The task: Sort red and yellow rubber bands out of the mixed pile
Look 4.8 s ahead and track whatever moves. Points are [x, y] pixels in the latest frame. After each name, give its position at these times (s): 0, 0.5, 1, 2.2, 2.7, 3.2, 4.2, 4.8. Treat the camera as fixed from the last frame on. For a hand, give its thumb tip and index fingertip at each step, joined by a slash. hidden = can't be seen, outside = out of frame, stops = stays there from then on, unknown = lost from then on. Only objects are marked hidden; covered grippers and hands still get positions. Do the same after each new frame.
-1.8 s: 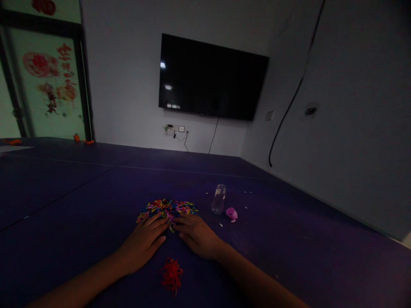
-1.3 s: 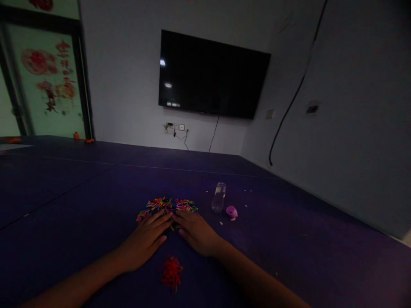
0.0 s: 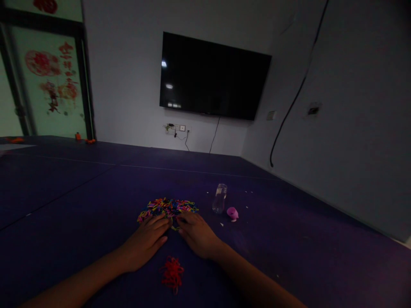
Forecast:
right hand: [180, 232]/[173, 224] [181, 231]/[175, 222] [181, 232]/[172, 221] [169, 264]/[177, 267] [185, 227]/[179, 226] [190, 225]/[181, 223] [192, 221]/[181, 217] [192, 221]/[181, 218]

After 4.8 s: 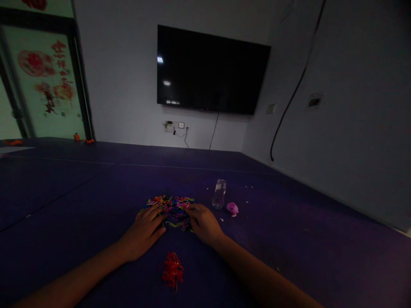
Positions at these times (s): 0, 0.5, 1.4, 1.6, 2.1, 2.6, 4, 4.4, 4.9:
left hand: [165, 230]/[169, 219] [165, 229]/[167, 218] [165, 230]/[167, 216] [165, 230]/[167, 216] [165, 229]/[172, 227] [168, 238]/[176, 239] [167, 227]/[172, 215] [161, 224]/[169, 220] [171, 255]/[176, 266]
right hand: [193, 218]/[181, 214] [193, 217]/[182, 215] [193, 218]/[181, 215] [193, 218]/[181, 215] [187, 238]/[178, 242] [186, 240]/[179, 246] [175, 249]/[164, 250] [191, 229]/[184, 234] [185, 242]/[183, 248]

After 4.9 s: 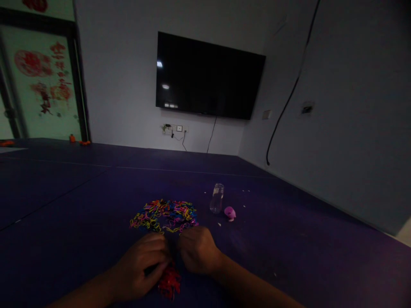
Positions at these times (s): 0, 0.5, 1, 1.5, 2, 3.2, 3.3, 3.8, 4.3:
left hand: [167, 261]/[173, 272] [163, 252]/[177, 249] [163, 245]/[172, 245] [161, 238]/[168, 234] stops
right hand: [182, 247]/[180, 254] [196, 221]/[186, 221] [195, 222]/[185, 220] [196, 221]/[187, 219] [196, 217]/[186, 208] [194, 221]/[183, 214] [194, 221]/[182, 214] [197, 221]/[184, 216] [198, 221]/[186, 218]

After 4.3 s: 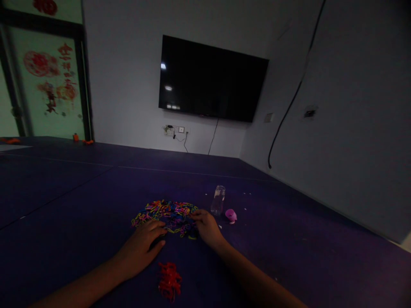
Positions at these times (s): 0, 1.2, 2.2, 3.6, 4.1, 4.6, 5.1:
right hand: [198, 222]/[187, 219] [201, 219]/[194, 223] [198, 221]/[190, 221] [196, 222]/[182, 218] [196, 222]/[184, 220] [192, 223]/[180, 220] [194, 226]/[183, 225]

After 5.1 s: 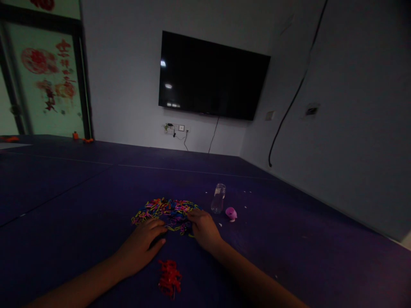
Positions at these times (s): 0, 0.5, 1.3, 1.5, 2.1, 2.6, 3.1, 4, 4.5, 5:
left hand: [161, 240]/[169, 233] [162, 239]/[169, 234] [161, 235]/[172, 223] [161, 235]/[171, 223] [161, 234]/[172, 224] [163, 240]/[176, 225] [162, 239]/[174, 222] [164, 232]/[174, 223] [170, 267]/[184, 278] [168, 274]/[174, 284]
right hand: [194, 224]/[183, 223] [194, 222]/[182, 216] [180, 230]/[167, 223] [181, 230]/[168, 223] [180, 231]/[168, 223] [182, 233]/[168, 224] [183, 233]/[168, 222] [183, 233]/[168, 223] [198, 219]/[188, 219] [194, 219]/[183, 215]

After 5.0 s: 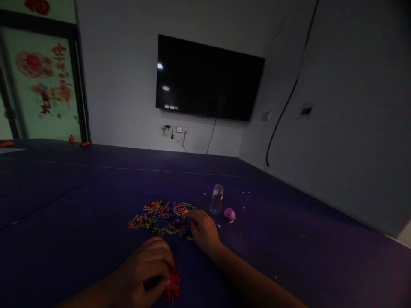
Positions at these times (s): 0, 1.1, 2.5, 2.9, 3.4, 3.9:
left hand: [167, 278]/[173, 288] [159, 234]/[162, 237] [160, 240]/[173, 225] [164, 257]/[178, 257] [163, 291]/[177, 274] [160, 238]/[168, 237]
right hand: [193, 221]/[182, 217] [187, 222]/[180, 215] [178, 235]/[166, 228] [192, 222]/[180, 214] [187, 223]/[181, 215] [184, 224]/[178, 214]

